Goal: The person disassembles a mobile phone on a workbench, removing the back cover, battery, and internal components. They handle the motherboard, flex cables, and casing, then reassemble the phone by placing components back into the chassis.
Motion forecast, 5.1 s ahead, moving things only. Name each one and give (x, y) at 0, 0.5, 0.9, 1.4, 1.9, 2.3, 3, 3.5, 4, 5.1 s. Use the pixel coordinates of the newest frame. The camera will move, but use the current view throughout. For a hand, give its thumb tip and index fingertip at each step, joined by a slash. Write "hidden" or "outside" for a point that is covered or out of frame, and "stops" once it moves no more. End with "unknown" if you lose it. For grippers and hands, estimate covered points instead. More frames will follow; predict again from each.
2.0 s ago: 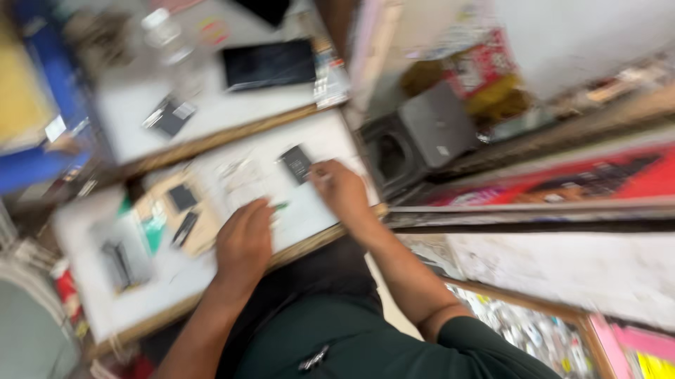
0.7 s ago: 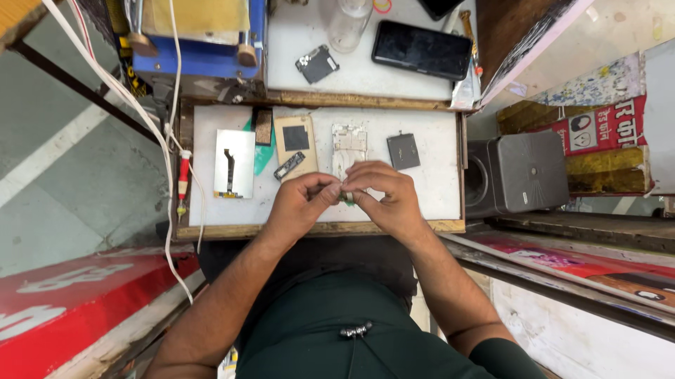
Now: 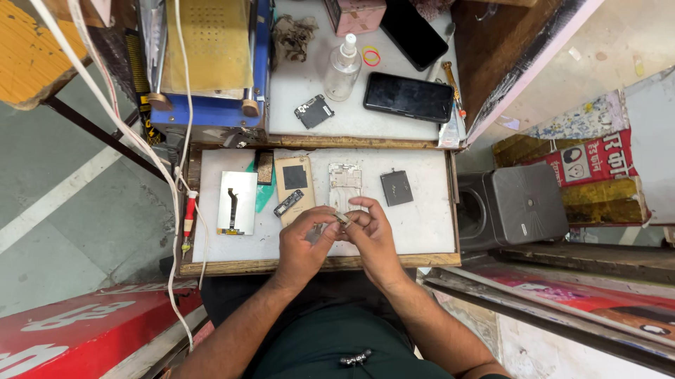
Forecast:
small green circuit board with wire: (341, 219) (340, 230) (337, 227) (337, 240) (336, 243) (342, 231) (351, 224) (349, 221) (350, 226) (399, 214)
left hand: (337, 224)/(334, 217) (341, 240)/(337, 230) (340, 237)/(337, 218) (341, 236)/(339, 231) (332, 235)/(328, 222) (334, 223)/(332, 217) (350, 219)/(348, 216) (347, 215)/(344, 212) (349, 222)/(345, 217) (333, 226)/(331, 210)
right hand: (346, 223)/(348, 203) (341, 225)/(336, 223) (343, 232)/(333, 233) (342, 235)/(331, 228) (335, 238)/(327, 221) (346, 229)/(344, 202) (355, 228)/(364, 192) (352, 227)/(364, 189) (353, 233)/(362, 197) (408, 210)/(407, 196)

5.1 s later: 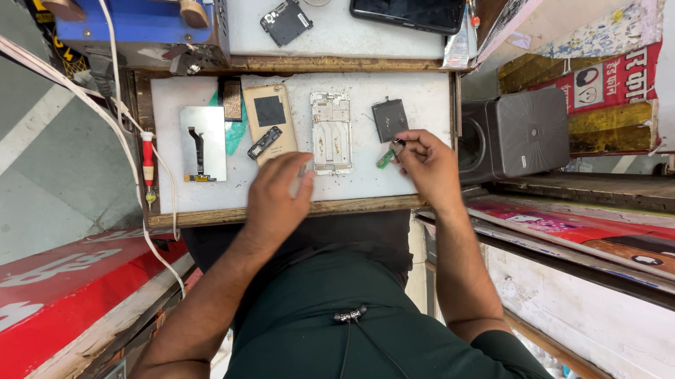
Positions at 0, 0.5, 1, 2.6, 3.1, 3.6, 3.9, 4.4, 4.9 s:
white and silver phone chassis: (331, 133) (331, 133) (334, 135) (342, 136) (342, 136) (342, 136) (335, 131) (322, 128) (327, 116)
left hand: (311, 174)/(309, 155) (312, 177)/(305, 156) (328, 181)/(319, 158) (330, 96)/(328, 88) unknown
right hand: (400, 150)/(399, 134) (380, 150)/(375, 129) (345, 162)/(343, 142) (400, 128)/(413, 105) (425, 98)/(418, 90) (400, 114)/(389, 112) (339, 139)/(344, 102) (317, 155)/(324, 83) (334, 138)/(353, 83)

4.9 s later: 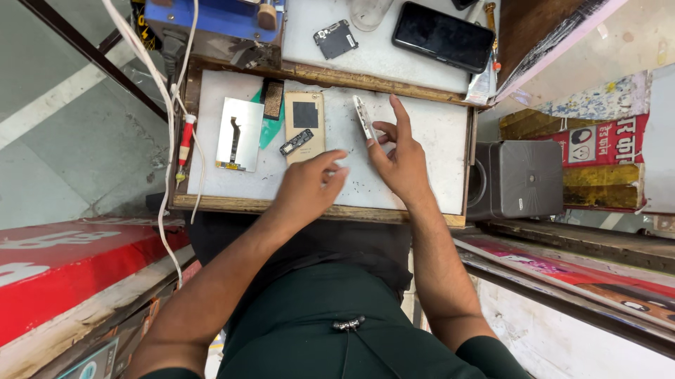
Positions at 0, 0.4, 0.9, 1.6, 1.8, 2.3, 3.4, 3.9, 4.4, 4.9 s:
white and silver phone chassis: (365, 122) (375, 137) (375, 142) (378, 138) (375, 138) (377, 138) (375, 138) (376, 139) stops
left hand: (346, 168)/(345, 151) (371, 144)/(367, 147) (356, 136)/(357, 130) (363, 132)/(363, 131) (360, 133)/(359, 134) (361, 129)/(360, 130) (361, 127)/(357, 126) (362, 125)/(358, 128) (363, 124)/(358, 130) (367, 132)/(369, 129)
right hand: (370, 143)/(396, 95) (365, 161)/(394, 115) (383, 126)/(393, 101) (384, 119)/(391, 92) (384, 123)/(394, 95) (385, 123)/(397, 97) (381, 124)/(395, 96) (382, 125)/(396, 97) (383, 126)/(397, 96) (390, 122)/(400, 96)

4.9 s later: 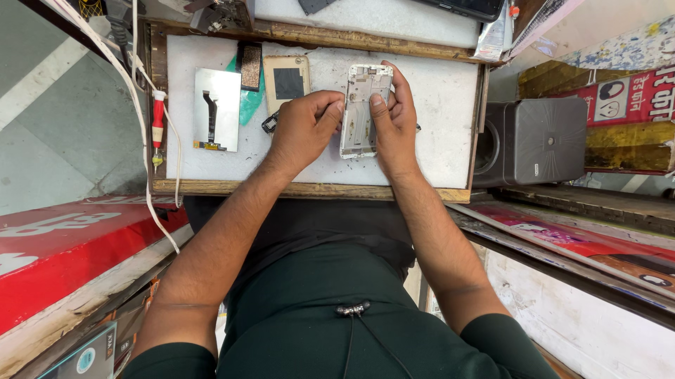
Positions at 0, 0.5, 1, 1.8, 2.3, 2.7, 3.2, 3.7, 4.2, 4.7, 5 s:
left hand: (345, 103)/(349, 98) (348, 103)/(350, 101) (291, 62)/(292, 53) (273, 66)/(271, 58) (343, 109)/(340, 99) (341, 110)/(339, 99) (344, 115)/(341, 104) (342, 106)/(343, 100) (336, 109)/(335, 106) (337, 104)/(336, 98) (337, 108)/(334, 104)
right hand: (371, 90)/(384, 56) (373, 89)/(386, 57) (376, 89)/(387, 59) (377, 97)/(380, 70) (370, 104)/(385, 97) (364, 105)/(382, 102) (359, 109)/(377, 106) (361, 108)/(380, 106) (360, 105)/(377, 101) stops

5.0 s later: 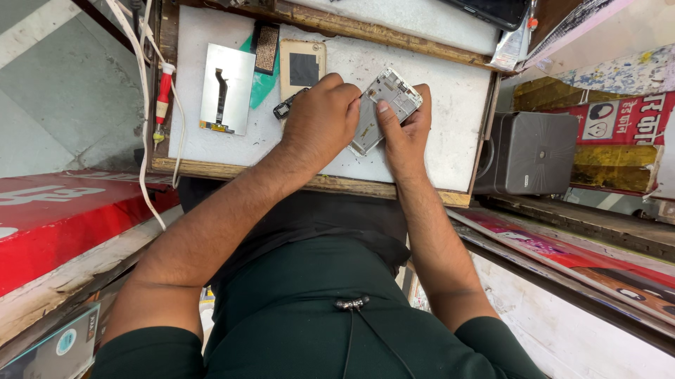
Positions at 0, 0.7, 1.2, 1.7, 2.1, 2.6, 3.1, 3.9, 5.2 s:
white and silver phone chassis: (382, 109) (380, 109) (386, 116) (376, 119) (377, 118) (377, 117) (379, 121) (386, 117) (377, 92)
left hand: (358, 104)/(355, 99) (329, 79)/(326, 64) outside (363, 115)/(361, 105) (356, 115)/(349, 107) (358, 110)/(357, 98) (361, 105)/(354, 96) (349, 90)/(346, 92) (364, 175)/(357, 173)
right hand: (380, 99)/(396, 97) (388, 97)/(401, 90) (397, 99)/(408, 72) (381, 102)/(397, 75) (377, 102)/(396, 79) (374, 98)/(392, 71) (379, 100)/(396, 75) (390, 96)/(412, 71) (374, 165)/(371, 161)

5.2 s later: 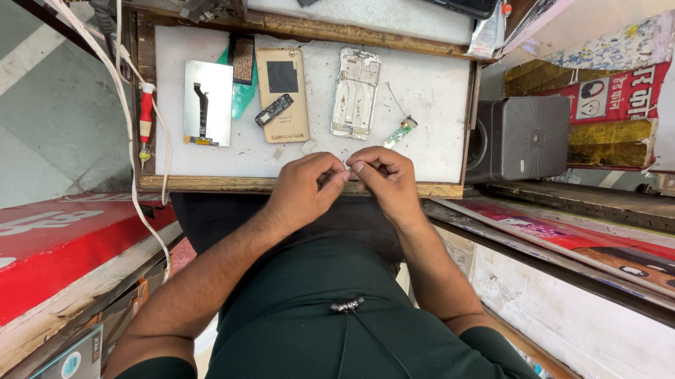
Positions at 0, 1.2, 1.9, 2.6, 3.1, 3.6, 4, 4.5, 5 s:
tiny flex cable strip: (348, 167) hidden (417, 106) stops
left hand: (347, 175)/(340, 174) (337, 165)/(338, 157) (335, 148)/(333, 117) (336, 141)/(337, 129) (198, 18)/(190, 0) (200, 5)/(193, 12) (303, 105)/(307, 99) (329, 102)/(328, 86) (334, 102)/(333, 88)
right hand: (357, 165)/(353, 161) (431, 99)/(433, 93) (369, 138)/(368, 116) (363, 114)/(388, 69) (346, 94)/(364, 47) (343, 98)/(364, 48) (343, 91)/(366, 46) (350, 88)/(371, 65) (352, 90)/(374, 71)

